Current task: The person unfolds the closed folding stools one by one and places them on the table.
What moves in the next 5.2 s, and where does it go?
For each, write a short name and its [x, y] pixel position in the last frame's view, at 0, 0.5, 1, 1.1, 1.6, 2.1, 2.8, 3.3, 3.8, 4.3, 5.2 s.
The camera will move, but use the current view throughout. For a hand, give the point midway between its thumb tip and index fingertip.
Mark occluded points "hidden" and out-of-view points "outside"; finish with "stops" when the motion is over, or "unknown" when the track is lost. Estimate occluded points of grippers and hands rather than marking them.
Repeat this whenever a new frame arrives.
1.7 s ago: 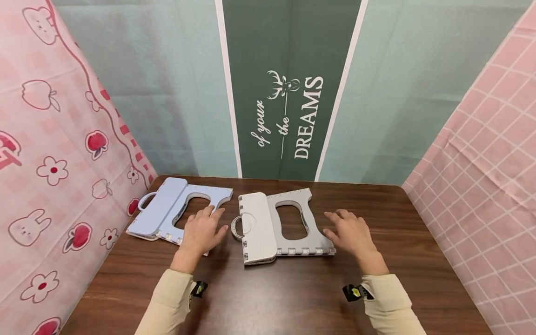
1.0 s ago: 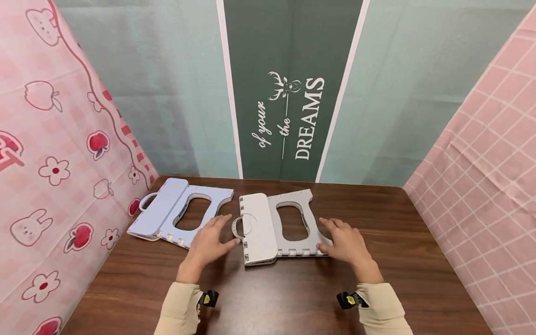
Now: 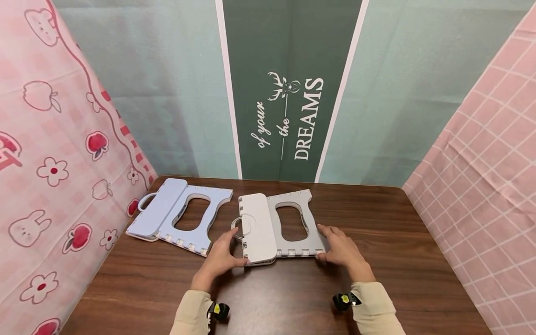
light gray folding stool: [281, 226] [281, 227] [281, 226] [281, 225] [281, 226] [282, 223] [281, 220] [282, 219] [286, 216] [289, 214] [295, 209]
left hand: [248, 247] [249, 256] [252, 260] [253, 260] [254, 260] [253, 253] [253, 243] [254, 239] [259, 233] [265, 228] [278, 220]
right hand: [325, 243] [325, 245] [325, 249] [326, 249] [326, 250] [326, 251] [325, 252] [324, 253] [325, 253] [327, 253] [330, 254]

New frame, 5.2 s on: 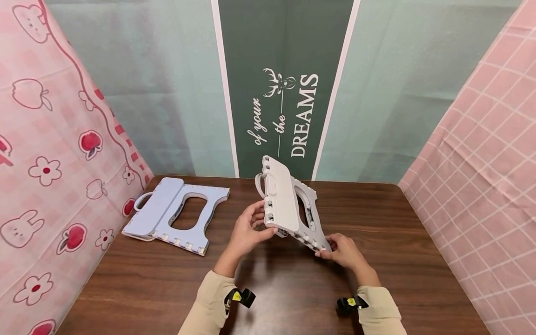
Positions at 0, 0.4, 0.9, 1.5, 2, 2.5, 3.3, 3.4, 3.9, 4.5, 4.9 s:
light gray folding stool: [292, 206] [295, 204] [300, 201] [307, 198] [312, 196] [319, 194] [327, 194] [329, 194] [335, 194] stops
left hand: [275, 217] [281, 214] [290, 209] [305, 204] [317, 201] [328, 200] [341, 200] [343, 199] [354, 198] stops
right hand: [328, 250] [329, 251] [331, 250] [333, 252] [335, 253] [337, 256] [340, 257] [340, 257] [340, 255] [341, 255] [345, 246]

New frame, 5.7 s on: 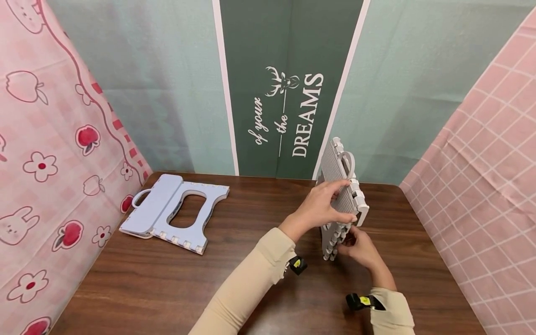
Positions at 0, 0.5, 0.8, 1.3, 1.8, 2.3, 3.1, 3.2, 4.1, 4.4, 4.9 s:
left hand: [360, 201] [360, 198] [361, 198] [349, 205] [340, 219] [334, 232] [337, 242] [336, 242] [333, 240] stops

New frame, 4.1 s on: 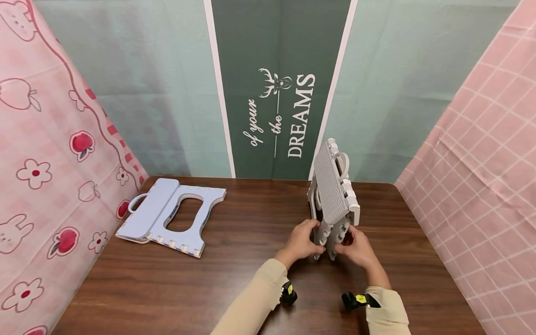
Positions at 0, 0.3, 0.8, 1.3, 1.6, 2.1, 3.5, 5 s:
light gray folding stool: [332, 197] [335, 197] [336, 197] [337, 198] [338, 199] [339, 199] [343, 200] [345, 202]
right hand: [344, 242] [350, 242] [354, 242] [358, 241] [361, 240] [366, 240] [373, 241] [375, 241]

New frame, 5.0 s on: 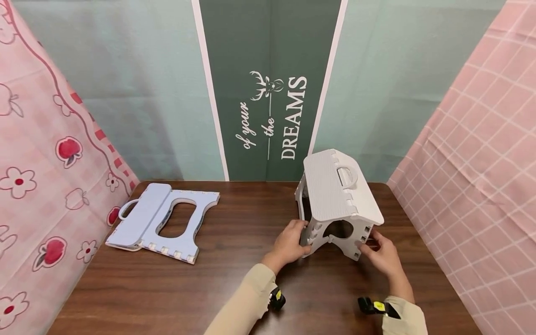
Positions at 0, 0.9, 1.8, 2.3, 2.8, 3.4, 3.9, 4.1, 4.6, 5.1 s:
left hand: [315, 236] [316, 219] [334, 213] [340, 214] [339, 213] [341, 214] [341, 214] [334, 213] [314, 214] [287, 219]
right hand: [369, 241] [387, 227] [367, 210] [363, 206] [362, 206] [358, 209] [358, 210] [356, 213] [346, 210] [325, 212]

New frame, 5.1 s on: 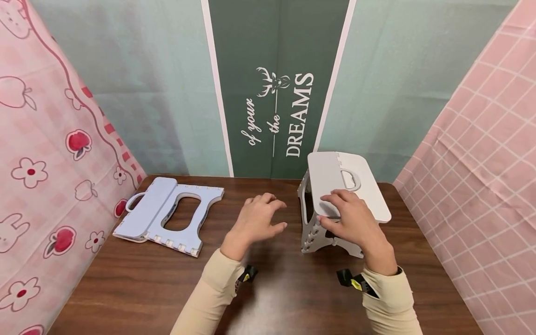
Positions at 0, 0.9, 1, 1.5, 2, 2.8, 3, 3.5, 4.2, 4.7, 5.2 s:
left hand: [290, 217] [250, 212] [247, 212] [228, 216] [209, 217] [179, 218] [169, 218] [149, 224] [125, 230] [122, 234] [121, 234]
right hand: [328, 210] [288, 212] [285, 213] [272, 220] [263, 221] [233, 235] [225, 238] [209, 247] [201, 250] [199, 250] [199, 254]

